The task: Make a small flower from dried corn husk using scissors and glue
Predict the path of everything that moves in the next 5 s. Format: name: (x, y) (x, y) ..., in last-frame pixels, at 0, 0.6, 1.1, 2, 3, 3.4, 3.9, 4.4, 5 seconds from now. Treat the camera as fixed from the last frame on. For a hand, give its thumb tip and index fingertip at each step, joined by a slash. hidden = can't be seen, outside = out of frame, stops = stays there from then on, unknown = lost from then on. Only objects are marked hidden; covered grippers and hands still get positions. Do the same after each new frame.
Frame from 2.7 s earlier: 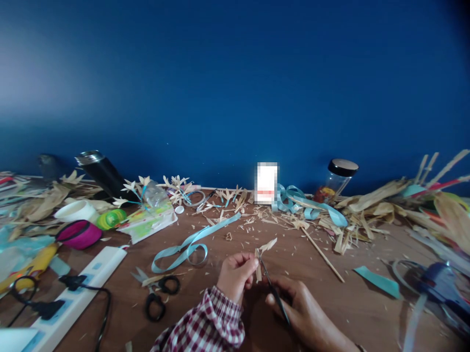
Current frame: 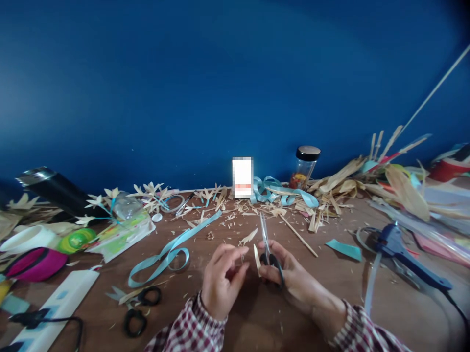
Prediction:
black-handled scissors: (269, 254) (266, 264) (257, 275) (253, 275) (253, 274) (264, 254) (265, 255) (265, 272) (263, 270)
corn husk petal: (257, 258) (257, 275) (240, 256) (239, 258) (238, 258) (243, 263) (251, 266) (262, 296) (262, 295)
corn husk petal: (257, 258) (257, 275) (240, 256) (239, 258) (238, 258) (243, 263) (251, 266) (262, 296) (262, 295)
left hand: (245, 263)/(248, 248) (251, 282)/(264, 277) (240, 252)/(237, 259) (239, 253)/(237, 258) (239, 253)/(237, 259) (245, 258)/(241, 265) (253, 266)/(249, 271) (258, 291)/(262, 283) (258, 286)/(259, 292)
right hand: (262, 270)/(261, 249) (266, 287)/(258, 262) (251, 285)/(248, 274) (253, 288)/(246, 282) (251, 287)/(248, 286) (253, 273)/(254, 252) (256, 275)/(257, 256) (268, 301)/(248, 257) (268, 295)/(246, 257)

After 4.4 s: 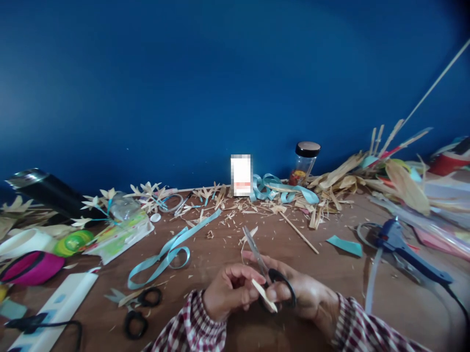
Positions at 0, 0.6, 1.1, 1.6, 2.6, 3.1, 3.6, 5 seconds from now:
black-handled scissors: (266, 271) (264, 269) (266, 257) (268, 253) (252, 275) (261, 259) (265, 263) (252, 276)
corn husk petal: (264, 295) (263, 295) (256, 282) (258, 281) (237, 259) (243, 267) (251, 285) (237, 261)
corn husk petal: (264, 295) (263, 295) (256, 282) (258, 281) (237, 259) (243, 267) (251, 285) (237, 261)
left hand: (260, 291)/(263, 283) (259, 286)/(260, 291) (257, 278)/(256, 283) (259, 278)/(260, 281) (237, 249)/(235, 256) (244, 258)/(242, 265) (257, 277)/(255, 284) (237, 251)/(236, 260)
right hand: (270, 301)/(249, 256) (270, 295)/(247, 257) (254, 276)/(257, 241) (257, 269)/(261, 239) (253, 287)/(250, 281) (253, 273)/(250, 258) (252, 273)/(253, 255) (256, 288)/(248, 285)

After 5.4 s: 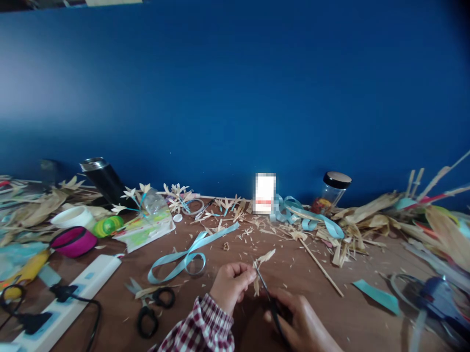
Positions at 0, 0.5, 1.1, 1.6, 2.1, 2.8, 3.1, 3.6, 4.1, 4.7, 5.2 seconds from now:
black-handled scissors: (271, 301) (272, 303) (274, 303) (278, 290) (302, 262) (297, 263) stops
corn husk petal: (256, 280) (255, 281) (256, 279) (256, 276) (253, 271) (259, 275) (264, 276) hidden hidden (255, 262) (263, 268)
corn husk petal: (256, 280) (256, 281) (257, 279) (256, 276) (251, 271) (256, 272) (269, 277) (288, 260) (298, 254) (276, 278) (276, 278)
left hand: (258, 268)/(254, 279) (258, 269)/(255, 277) (258, 268)/(254, 277) (258, 268)/(255, 274) (255, 264)/(253, 266) (263, 273)/(260, 266) (272, 279)/(268, 274) (269, 258)/(267, 260) (275, 253)/(275, 246) (262, 267)/(257, 265) (268, 279)/(264, 273)
right hand: (271, 314)/(260, 302) (268, 315)/(258, 298) (266, 311)/(257, 298) (271, 296)/(266, 284) (309, 281)/(307, 258) (286, 286)/(281, 284) (281, 291)/(278, 290) (298, 272)/(296, 275) (308, 263)/(304, 262) (302, 274)/(295, 270) (321, 259)/(319, 260)

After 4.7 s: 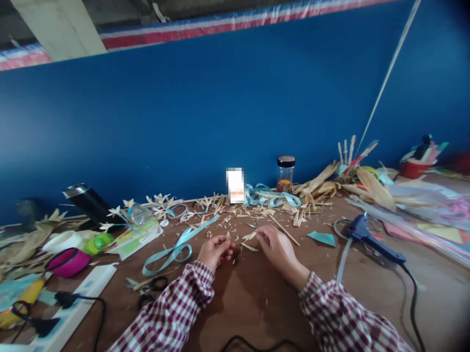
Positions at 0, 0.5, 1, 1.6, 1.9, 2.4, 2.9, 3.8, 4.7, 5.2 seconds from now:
corn husk petal: (228, 238) (231, 239) (231, 239) (230, 239) (229, 238) (231, 238) (235, 243) stops
thin wooden stick: (285, 231) hidden hidden (278, 228) (249, 231) (243, 255) (255, 254) (254, 254) (263, 253) (260, 252)
left hand: (233, 240)/(230, 240) (235, 244)/(235, 243) (233, 243)/(235, 245) (234, 242)/(234, 245) (233, 242)/(234, 246) (234, 243)/(235, 247) (239, 251)/(240, 255) (236, 250)/(237, 255) (237, 250)/(236, 255) (234, 246)/(234, 250)
right hand: (261, 235)/(257, 235) (279, 224)/(279, 225) unknown

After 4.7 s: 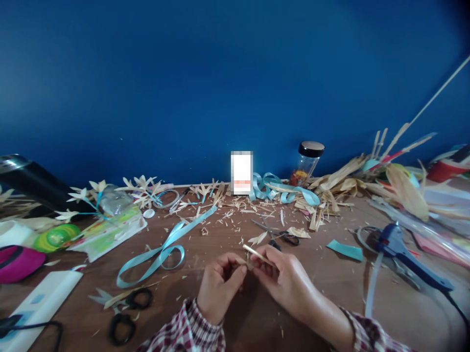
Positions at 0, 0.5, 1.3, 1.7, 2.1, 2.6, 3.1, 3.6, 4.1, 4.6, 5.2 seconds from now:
corn husk petal: (248, 264) (246, 263) (247, 261) (244, 256) (247, 264) (243, 255) (252, 226) stops
corn husk petal: (257, 254) (257, 254) (257, 254) (257, 254) (257, 254) (257, 254) (257, 254) (258, 257) (258, 244) (256, 251) (253, 251)
thin wooden stick: (279, 267) (277, 268) (280, 272) (276, 271) (277, 273) (306, 250) (311, 248) (307, 249) (298, 253) (289, 264) (301, 253)
left hand: (248, 266)/(245, 271) (245, 260)/(243, 263) (251, 270)/(250, 279) (245, 264)/(245, 268) (251, 271)/(249, 277) (244, 256)/(247, 255) (247, 225)/(247, 223) (257, 255)/(258, 256) (257, 245)/(255, 243) (261, 259)/(258, 259) (256, 260)/(255, 266)
right hand: (258, 267)/(255, 266) (260, 259)/(253, 267) (256, 265)/(248, 268) (258, 259)/(250, 255) (252, 266)/(247, 271) (286, 230)/(280, 229) (287, 230)/(284, 235) (285, 231)/(281, 237) (276, 242)/(270, 236) (266, 254)/(266, 265) (275, 240)/(268, 232)

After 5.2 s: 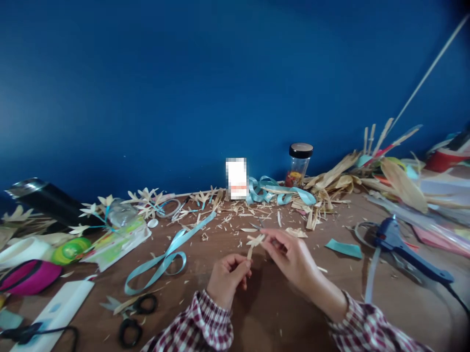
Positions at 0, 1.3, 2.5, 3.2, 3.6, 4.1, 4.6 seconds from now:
corn husk petal: (250, 253) (248, 260) (245, 258) (241, 253) (248, 259) (248, 261) (273, 284)
thin wooden stick: (292, 252) (275, 268) (283, 264) (278, 264) (276, 269) (277, 268) (300, 250)
left hand: (251, 261)/(251, 268) (253, 265)/(255, 271) (249, 267)/(247, 275) (246, 257)/(246, 261) (252, 265)/(253, 264) (253, 265)/(255, 269) (263, 279)/(262, 291)
right hand: (268, 241)/(261, 234) (253, 261)/(247, 257) (258, 266)/(255, 262) (257, 258)/(257, 266) (254, 262)/(247, 259) (255, 262)/(246, 262) (271, 237)/(264, 236)

